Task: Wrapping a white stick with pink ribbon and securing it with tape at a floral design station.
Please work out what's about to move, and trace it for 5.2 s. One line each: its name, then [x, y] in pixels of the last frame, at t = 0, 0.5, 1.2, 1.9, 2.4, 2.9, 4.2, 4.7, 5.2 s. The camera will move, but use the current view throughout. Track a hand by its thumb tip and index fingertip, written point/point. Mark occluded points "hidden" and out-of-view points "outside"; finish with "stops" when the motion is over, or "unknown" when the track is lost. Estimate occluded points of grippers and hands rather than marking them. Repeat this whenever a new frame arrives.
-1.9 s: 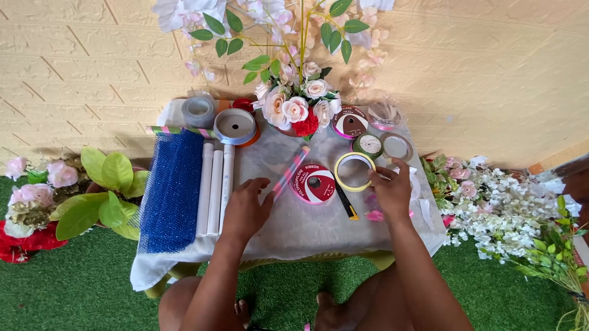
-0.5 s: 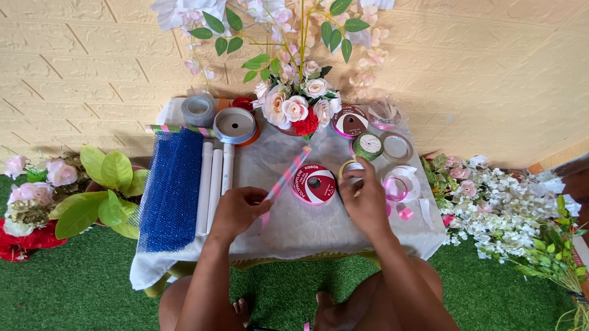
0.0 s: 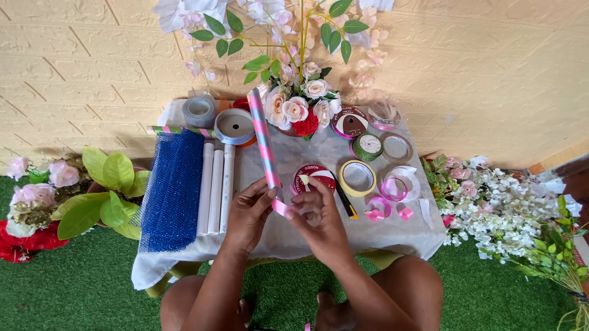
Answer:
stick wrapped in pink and blue ribbon: [264, 144] [261, 140] [243, 160] [239, 167] [240, 173] [246, 183] stops
small piece of masking tape: [305, 179] [303, 182] [307, 182] [311, 178] [315, 176] [309, 186] [312, 191] [317, 188] [317, 194]
left hand: [276, 192]/[274, 177] [277, 194]/[274, 176] [277, 196]/[274, 179] [279, 200]/[275, 180] [285, 205]/[280, 178] [292, 208]/[289, 187] [303, 212]/[293, 186] [301, 212]/[289, 186] [298, 211]/[287, 186]
right hand: [286, 214]/[309, 179] [289, 208]/[309, 181] [296, 201]/[314, 179] [298, 201]/[307, 184] [301, 204]/[321, 177] [301, 212]/[316, 184] [307, 209]/[318, 190] [310, 203]/[323, 187] [319, 204]/[321, 189]

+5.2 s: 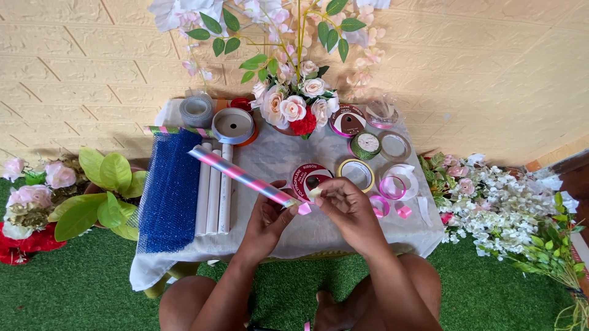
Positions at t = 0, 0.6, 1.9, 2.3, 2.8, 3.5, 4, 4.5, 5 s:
small piece of masking tape: [315, 192] [304, 209] [298, 206] [300, 206] [302, 208] [295, 202] [292, 206] [294, 208] [301, 210]
right hand: [317, 202]/[319, 187] [309, 212]/[307, 205] [306, 208]/[301, 204] [306, 209]/[301, 203] [307, 213]/[303, 203] [307, 210]/[297, 204] [303, 210]/[294, 198] [300, 214]/[293, 197] [305, 217]/[297, 201]

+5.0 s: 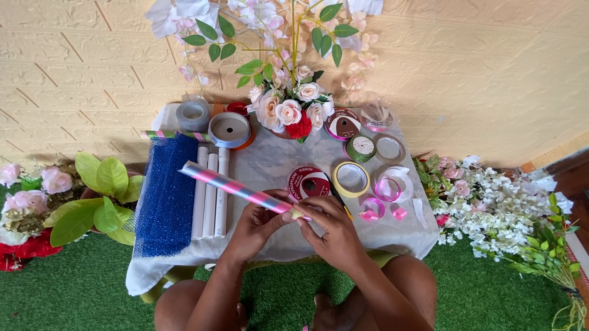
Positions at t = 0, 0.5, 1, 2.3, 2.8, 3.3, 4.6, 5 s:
stick wrapped in pink and blue ribbon: [242, 191] [233, 195] [241, 190] [271, 184] [274, 198] [274, 224] [284, 240] [286, 246]
left hand: [293, 215]/[290, 193] [286, 213]/[290, 201] [288, 213]/[290, 198] [270, 196]/[278, 198] [274, 201]/[276, 190] [253, 193]/[267, 180] [268, 204]/[270, 195] [265, 207]/[270, 194]
right hand: [301, 220]/[293, 204] [298, 216]/[293, 203] [293, 219]/[292, 200] [296, 229]/[290, 217] [291, 242]/[285, 228] [297, 267]/[286, 254] [295, 270]/[286, 264] [305, 278]/[294, 273]

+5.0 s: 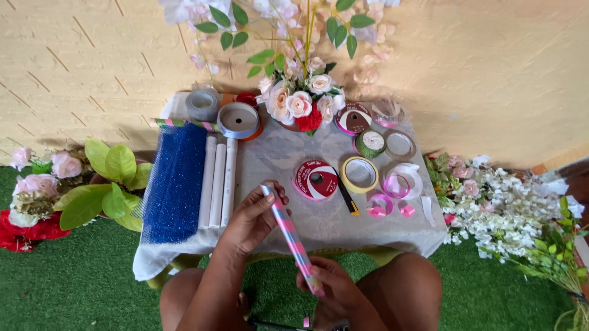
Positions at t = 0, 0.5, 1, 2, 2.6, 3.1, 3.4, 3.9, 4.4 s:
stick wrapped in pink and blue ribbon: [293, 239] [288, 218] [283, 217] [279, 182] [272, 161] [279, 168] [273, 175] stops
left hand: [273, 199]/[278, 187] [260, 180]/[258, 179] [257, 179]/[255, 176] [279, 186]/[289, 179] [278, 161]/[279, 159] [287, 171]/[282, 173] [281, 176]/[280, 176] stops
right hand: [310, 272]/[299, 266] [325, 237]/[305, 244] [312, 245]/[295, 240] [285, 219]/[278, 213] [335, 208]/[332, 203] [330, 213]/[328, 213] [328, 212]/[339, 228] [325, 213]/[334, 229] [331, 213]/[332, 200]

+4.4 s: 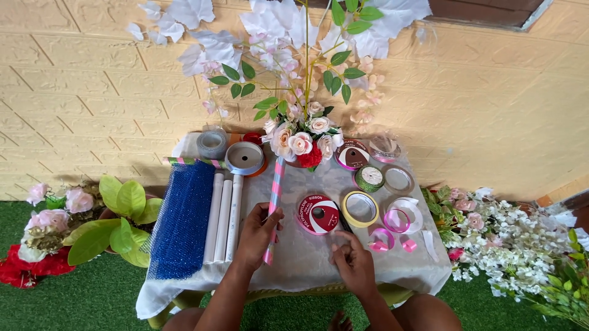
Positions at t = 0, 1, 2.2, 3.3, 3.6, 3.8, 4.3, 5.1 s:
stick wrapped in pink and blue ribbon: [274, 211] [276, 212] [329, 238] [328, 231] [327, 227] [320, 240] [320, 237] [316, 229]
left hand: [280, 211]/[280, 210] [282, 212]/[281, 213] [322, 259]/[319, 246] [321, 252]/[319, 236] [317, 242]/[318, 236] [317, 247]/[317, 238] [317, 244]/[320, 240] [314, 242]/[321, 239]
right hand: [333, 248]/[333, 235] [333, 249]/[327, 251] [357, 217]/[345, 209] [348, 216]/[345, 207] [337, 220]/[338, 213] [339, 221]/[339, 210] [330, 223]/[330, 211] [325, 217]/[324, 203]

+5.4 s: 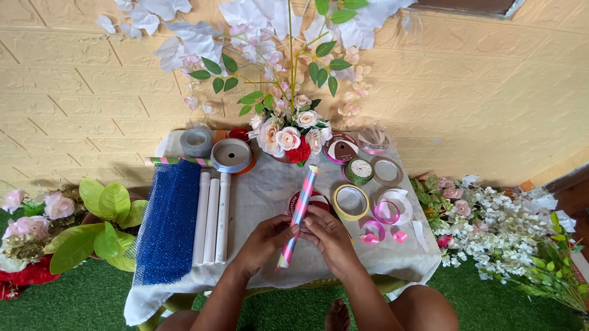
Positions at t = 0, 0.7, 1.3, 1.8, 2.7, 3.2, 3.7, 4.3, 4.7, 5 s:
stick wrapped in pink and blue ribbon: [298, 217] [314, 231] [311, 230] [282, 210] [273, 219] [277, 222] stops
silver mesh ribbon roll: [197, 142] [197, 142] [197, 142] [197, 142] [197, 142] [197, 138] [189, 140] [273, 201] [317, 219] [322, 223]
left hand: [299, 228]/[305, 225] [306, 247]/[314, 248] [306, 244]/[313, 243] [291, 221]/[291, 219] [231, 160]/[230, 151] [201, 158]/[204, 152] [196, 161]/[199, 147] [269, 220]/[275, 211] [312, 254]/[321, 240] [312, 257]/[326, 245]
right hand: [306, 222]/[302, 208] [336, 198]/[324, 187] [334, 193]/[323, 182] [285, 240]/[288, 213] [284, 238]/[288, 222] [289, 235]/[289, 229] [291, 235]/[291, 232] [304, 230]/[299, 227] [335, 217]/[327, 214] [322, 229]/[328, 211]

